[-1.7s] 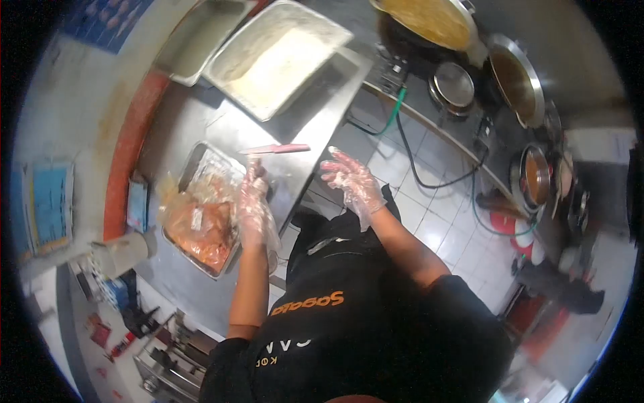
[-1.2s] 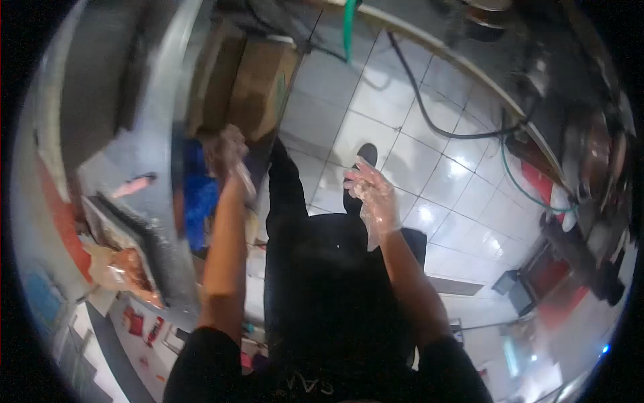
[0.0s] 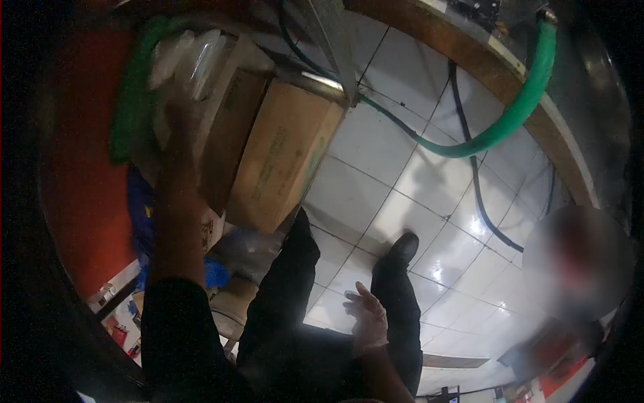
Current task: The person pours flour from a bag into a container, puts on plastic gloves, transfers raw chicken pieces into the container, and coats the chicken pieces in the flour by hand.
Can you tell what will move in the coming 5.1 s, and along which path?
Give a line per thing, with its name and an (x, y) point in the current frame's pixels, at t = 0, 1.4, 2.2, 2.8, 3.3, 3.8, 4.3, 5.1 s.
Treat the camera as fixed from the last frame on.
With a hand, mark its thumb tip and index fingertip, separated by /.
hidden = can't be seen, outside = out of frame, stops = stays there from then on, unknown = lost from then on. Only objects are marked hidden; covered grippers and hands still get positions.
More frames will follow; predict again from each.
right hand: (358, 304)/(362, 288) outside unknown

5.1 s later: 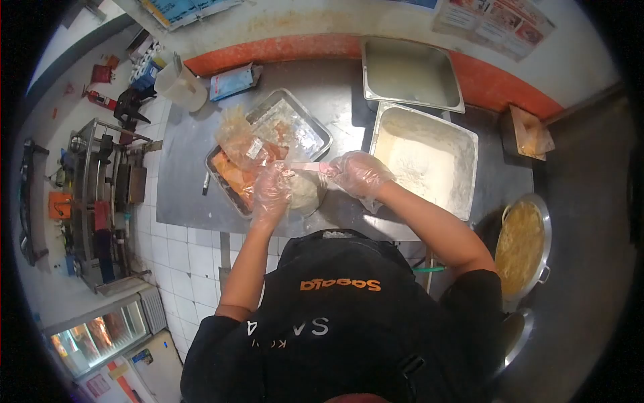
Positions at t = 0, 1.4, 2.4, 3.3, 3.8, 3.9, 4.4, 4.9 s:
pink kitchen knife: (316, 167) hidden hidden (375, 212) stops
clear plastic bag of flour: (304, 189) (316, 189) (452, 218) (473, 159) (473, 138) (466, 134) (471, 131) (478, 137)
left hand: (285, 180)/(287, 168) (281, 181)/(281, 165) (460, 202)/(470, 188) (431, 135)/(431, 131) (423, 124)/(424, 118) (419, 121)/(420, 115) (421, 122)/(423, 120) (435, 126)/(436, 122)
right hand: (323, 171)/(339, 179) (353, 211)/(359, 207) (455, 232)/(430, 210) (495, 175)/(515, 152) (494, 155)/(507, 127) (489, 151)/(502, 124) (495, 147)/(505, 122) (504, 149)/(512, 126)

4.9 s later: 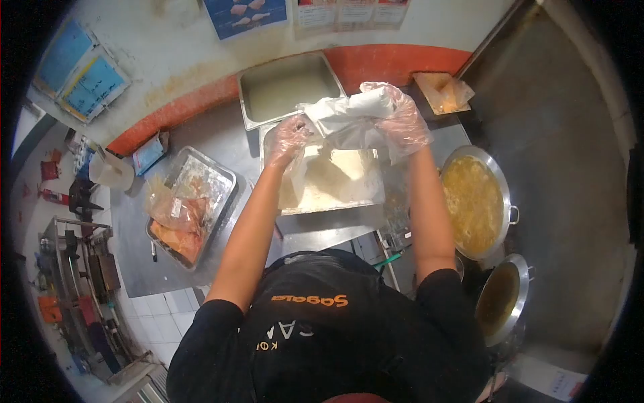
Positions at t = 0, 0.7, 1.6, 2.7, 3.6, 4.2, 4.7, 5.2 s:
clear plastic bag of flour: (345, 119) (358, 128) (303, 116) (346, 144) (365, 138) (372, 134) (360, 142) (340, 137)
left hand: (308, 128)/(307, 124) (323, 133)/(321, 129) (275, 135)/(272, 132) (316, 169)/(311, 167) (330, 157)/(332, 149) (325, 148)/(327, 140) (333, 104)/(328, 98) (338, 85)/(342, 77)
right hand: (365, 118)/(365, 92) (377, 129)/(381, 100) (329, 120)/(324, 93) (377, 146)/(368, 119) (397, 139)/(399, 112) (401, 141)/(408, 116) (394, 144)/(384, 136) (357, 151)/(332, 148)

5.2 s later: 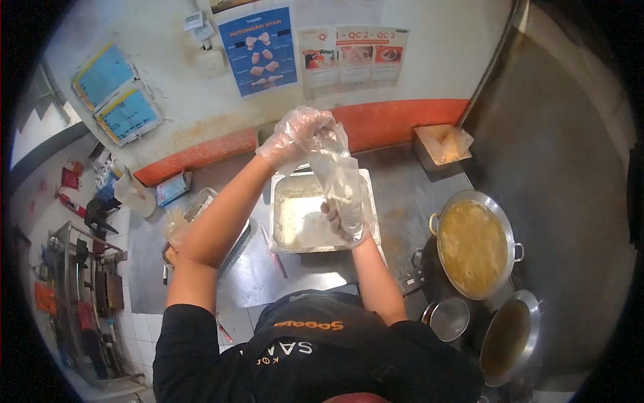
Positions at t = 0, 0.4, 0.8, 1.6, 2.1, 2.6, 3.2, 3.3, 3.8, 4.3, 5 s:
clear plastic bag of flour: (340, 186) (335, 190) (309, 177) (236, 157) (243, 158) stops
bag of raw chicken with white label: (177, 224) (177, 224) (177, 224) (177, 224) (192, 242) (177, 204) (309, 195) (327, 194) (331, 174) (316, 178) (328, 183)
left hand: (326, 137)/(328, 131) (300, 152)/(304, 144) (280, 143)/(283, 138) (213, 136)/(215, 135) (173, 230)/(170, 234) (183, 212)/(184, 210) (277, 192)/(278, 190) (291, 196)/(290, 197) (301, 202)/(300, 200) (286, 195)/(283, 183) (288, 179)/(290, 170)
right hand: (351, 196)/(330, 194) (340, 199)/(317, 201) (343, 202)/(323, 204) (354, 217)/(350, 218) (285, 220)/(284, 219) (224, 241)/(227, 247) (358, 197)/(350, 190) (378, 187)/(375, 182) (349, 146)/(349, 147) (318, 148)/(317, 148) (381, 194)/(384, 185)

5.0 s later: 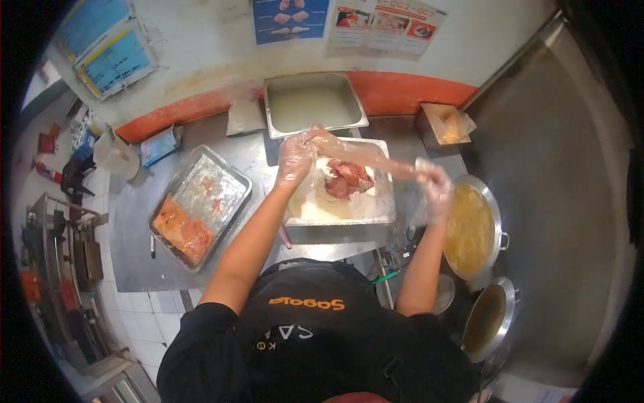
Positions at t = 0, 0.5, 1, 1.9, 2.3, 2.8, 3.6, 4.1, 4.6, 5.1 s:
bag of raw chicken with white label: (364, 157) (213, 169) (64, 258) (91, 239) (79, 231) hidden hidden hidden hidden hidden
bag of orange marinated chicken: (182, 231) (182, 231) (182, 231) (182, 231) (182, 231) (168, 221) (170, 230) (161, 234) (165, 231) (178, 226)
shallow metal tray: (200, 207) (200, 207) (200, 207) (200, 207) (200, 207) (200, 207) (200, 207) (215, 218) (225, 214) (225, 214)
left hand: (315, 146)/(318, 136) (186, 172)/(186, 154) (59, 260)/(55, 254) (95, 251)/(95, 248) (107, 224)/(111, 212) (184, 235)/(173, 229) (189, 251)/(189, 255) (152, 224)/(158, 229) (151, 217)/(149, 220) (172, 214)/(172, 214)
right hand: (419, 178)/(421, 169) (352, 206)/(353, 194) (223, 210)/(227, 199) (143, 230)/(149, 222) (168, 239)/(174, 229) (271, 248)/(272, 239) (198, 233)/(204, 228) (173, 205)/(176, 203) (180, 206)/(178, 201) (216, 216)/(221, 202)

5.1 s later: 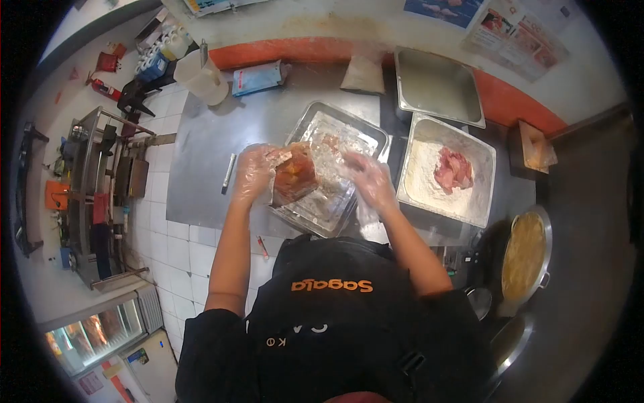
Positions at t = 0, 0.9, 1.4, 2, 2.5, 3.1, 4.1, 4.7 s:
pink kitchen knife: hidden (383, 195) (370, 188) (314, 172) (304, 170) (318, 150) (392, 199) (399, 207)
left hand: (280, 156)/(278, 156) (270, 154)/(268, 155) (263, 146)/(267, 145) (271, 148)/(271, 152) (279, 143)/(280, 146) (283, 153)/(285, 155) (283, 158)/(283, 152) (277, 162)/(276, 155)
right hand: (343, 173)/(348, 159) (383, 222)/(386, 212) (383, 223)/(381, 213) (334, 189)/(337, 187) (317, 186)/(322, 191) (331, 164)/(335, 163) (392, 216)/(394, 214) (307, 179)/(301, 169)

